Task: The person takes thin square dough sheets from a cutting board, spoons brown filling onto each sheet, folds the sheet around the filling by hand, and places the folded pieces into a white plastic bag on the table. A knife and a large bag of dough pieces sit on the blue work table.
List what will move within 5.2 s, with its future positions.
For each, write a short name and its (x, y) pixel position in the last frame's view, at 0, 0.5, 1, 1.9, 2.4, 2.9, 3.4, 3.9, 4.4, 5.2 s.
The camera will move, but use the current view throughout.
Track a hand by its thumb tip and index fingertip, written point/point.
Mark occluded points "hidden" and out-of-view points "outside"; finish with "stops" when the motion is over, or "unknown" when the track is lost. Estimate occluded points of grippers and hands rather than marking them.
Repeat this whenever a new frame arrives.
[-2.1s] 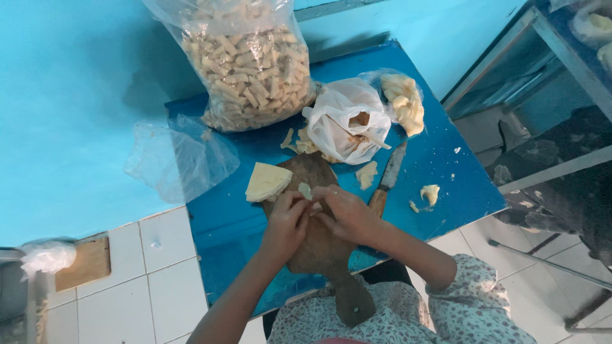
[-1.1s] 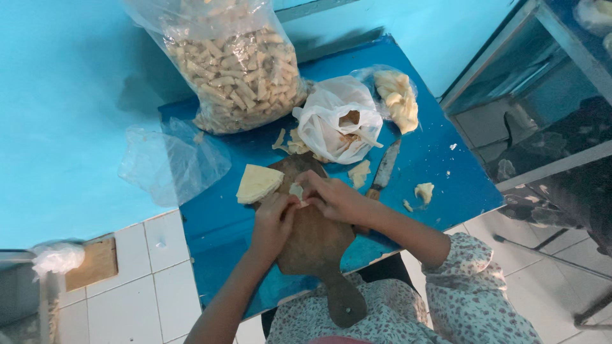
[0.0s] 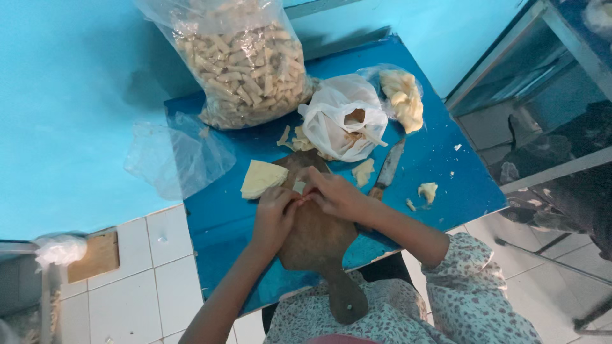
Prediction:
small rolled dough piece: (299, 191) (297, 189) (295, 189) (294, 177) (299, 166) hidden hidden hidden hidden hidden
thick wedge-shaped stack of dough sheets: (262, 178) (262, 178) (262, 178) (267, 173) (265, 179) (271, 176) (268, 182) (278, 190) (271, 187) (259, 172)
thinner wedge-shaped stack of dough sheets: hidden hidden hidden hidden hidden hidden hidden hidden (300, 179) (299, 192)
left hand: (300, 203)/(297, 198) (294, 199)/(292, 195) (297, 202)/(292, 190) (275, 185)/(274, 168) (264, 173)/(262, 159) (268, 165)/(261, 166) (279, 176)/(276, 168) (294, 189)/(279, 168) (282, 189)/(269, 169) (287, 193)/(294, 171)
right hand: (309, 198)/(302, 176) (308, 202)/(296, 186) (309, 198)/(296, 183) (313, 186)/(291, 163) (311, 166)/(286, 144) (276, 10)/outside (283, 197)/(285, 156) (299, 190)/(304, 152) (304, 180)/(310, 149) (304, 191)/(309, 161)

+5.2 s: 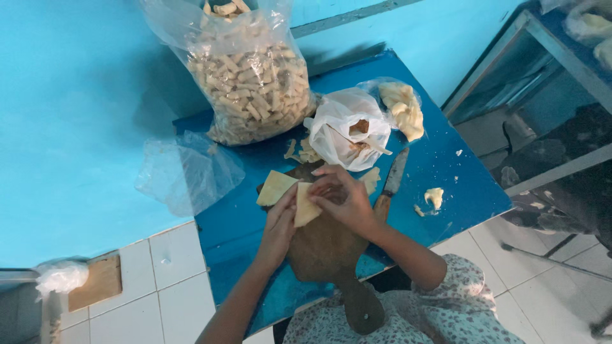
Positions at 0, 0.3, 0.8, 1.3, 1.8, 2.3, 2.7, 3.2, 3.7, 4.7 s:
thinner wedge-shaped stack of dough sheets: (306, 204) (303, 202) (300, 200) (303, 202) (301, 206) (291, 205) (278, 197) (278, 198) (275, 195) (290, 198)
thin translucent dough sheet: hidden hidden hidden hidden hidden (322, 195) (334, 201) (312, 201) (315, 199) (311, 205)
left hand: (293, 206)/(299, 184) (297, 205)/(298, 181) (299, 206)/(293, 183) (302, 211)/(298, 183) (301, 207)/(294, 183) (282, 204)/(278, 179) (266, 197)/(258, 174) (266, 198)/(259, 175) (254, 193)/(256, 174) (283, 219)/(271, 174)
right hand: (311, 203)/(315, 173) (304, 218)/(306, 194) (306, 213)/(311, 187) (311, 207)/(313, 182) (310, 209)/(313, 183) (337, 185)/(338, 161) (329, 198)/(325, 173) (317, 218)/(305, 197) (310, 217)/(300, 202) (342, 175)/(352, 155)

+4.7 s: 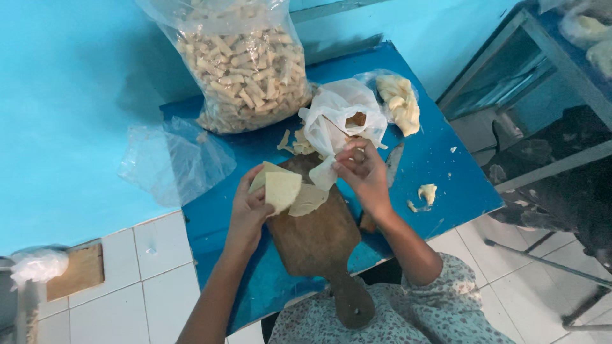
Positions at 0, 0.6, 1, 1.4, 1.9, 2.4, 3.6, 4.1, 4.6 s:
thinner wedge-shaped stack of dough sheets: (281, 190) (270, 187) (270, 186) (291, 195) (295, 201) (296, 199) (287, 198) (270, 188) (271, 188)
thin translucent dough sheet: (324, 173) (310, 201) (307, 205) (316, 210) stops
thin translucent dough sheet: hidden hidden hidden hidden hidden hidden (311, 198) (353, 191) (315, 220)
left hand: (274, 211)/(263, 165) (265, 208)/(247, 165) (265, 207)/(247, 164) (283, 208)/(271, 167) (294, 206)/(281, 168) (293, 202)/(280, 166) (276, 205)/(270, 168) (261, 188)/(250, 161) (262, 189)/(249, 161)
right hand: (335, 169)/(345, 149) (323, 218)/(309, 195) (313, 224)/(302, 208) (302, 220)/(305, 194) (304, 204)/(307, 186) (303, 201)/(307, 180) (321, 190)/(321, 166) (346, 185)/(342, 161) (330, 216)/(323, 194)

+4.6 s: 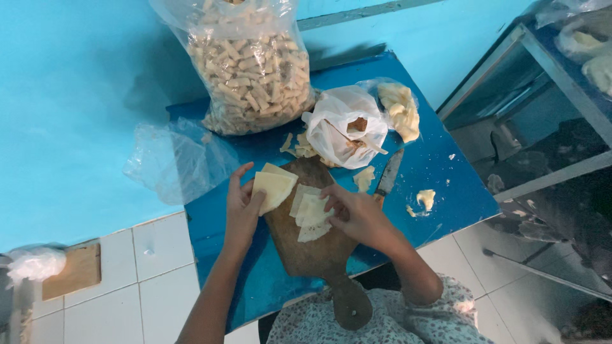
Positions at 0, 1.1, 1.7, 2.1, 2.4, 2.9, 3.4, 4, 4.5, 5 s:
thinner wedge-shaped stack of dough sheets: (272, 190) (301, 206) (290, 202) (289, 201) (290, 200) (290, 199) (291, 199) (307, 202) (304, 218) (293, 208)
thin translucent dough sheet: hidden (315, 197) (314, 222) stops
thin translucent dough sheet: hidden hidden hidden hidden hidden hidden hidden hidden (329, 202) (328, 230)
left hand: (263, 192)/(251, 163) (293, 218)/(286, 169) (278, 212)/(268, 165) (276, 212)/(267, 165) (275, 208)/(268, 165) (277, 205)/(268, 164) (279, 204)/(269, 165) (297, 219)/(290, 170) (296, 224)/(291, 173) (278, 216)/(273, 168)
right hand: (329, 220)/(324, 198) (326, 195)/(331, 178) (333, 228)/(332, 219) (316, 244)/(318, 237) (335, 227)/(337, 215) (319, 236)/(319, 217) (334, 225)/(329, 204) (303, 228)/(307, 212) (348, 195)/(354, 182) (335, 242)/(332, 234)

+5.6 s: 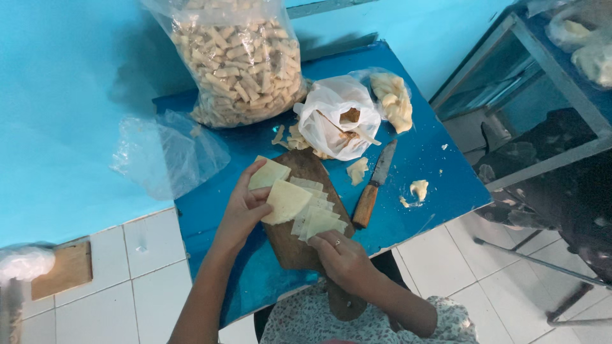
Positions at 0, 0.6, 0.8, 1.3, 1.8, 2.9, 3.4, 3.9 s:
thinner wedge-shaped stack of dough sheets: (285, 201) (307, 207) (307, 207) (308, 207) (308, 205) (285, 203) (245, 187) (248, 176)
thin translucent dough sheet: hidden hidden hidden hidden hidden (327, 233) (333, 244) (333, 244)
left hand: (271, 209)/(263, 161) (291, 228)/(290, 169) (295, 227)/(290, 170) (296, 222)/(290, 170) (296, 223)/(290, 171) (270, 212)/(262, 161) (245, 190)/(219, 154) (245, 184)/(227, 146)
right hand: (320, 251)/(314, 241) (304, 227)/(310, 215) (300, 234)/(307, 218) (299, 235)/(304, 218) (308, 223)/(313, 209) (326, 251)/(322, 240) (396, 224)/(389, 202) (416, 205)/(404, 188)

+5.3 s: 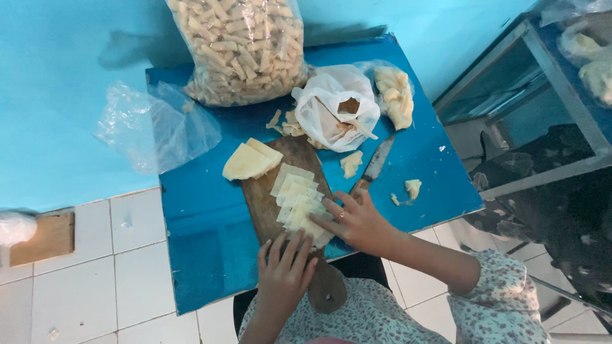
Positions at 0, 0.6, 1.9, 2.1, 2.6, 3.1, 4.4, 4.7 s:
left hand: (313, 261)/(308, 238) (314, 252)/(302, 225) (308, 228)/(293, 202) (307, 228)/(293, 203) (306, 227)/(292, 203) (306, 226)/(293, 202) (304, 224)/(292, 200) (300, 223)/(293, 198)
right hand: (333, 226)/(311, 212) (325, 220)/(302, 205) (327, 204)/(296, 190) (339, 192)/(306, 186) (336, 185)/(304, 184) (331, 181)/(298, 180) (316, 176)/(298, 159) (362, 141)/(369, 120)

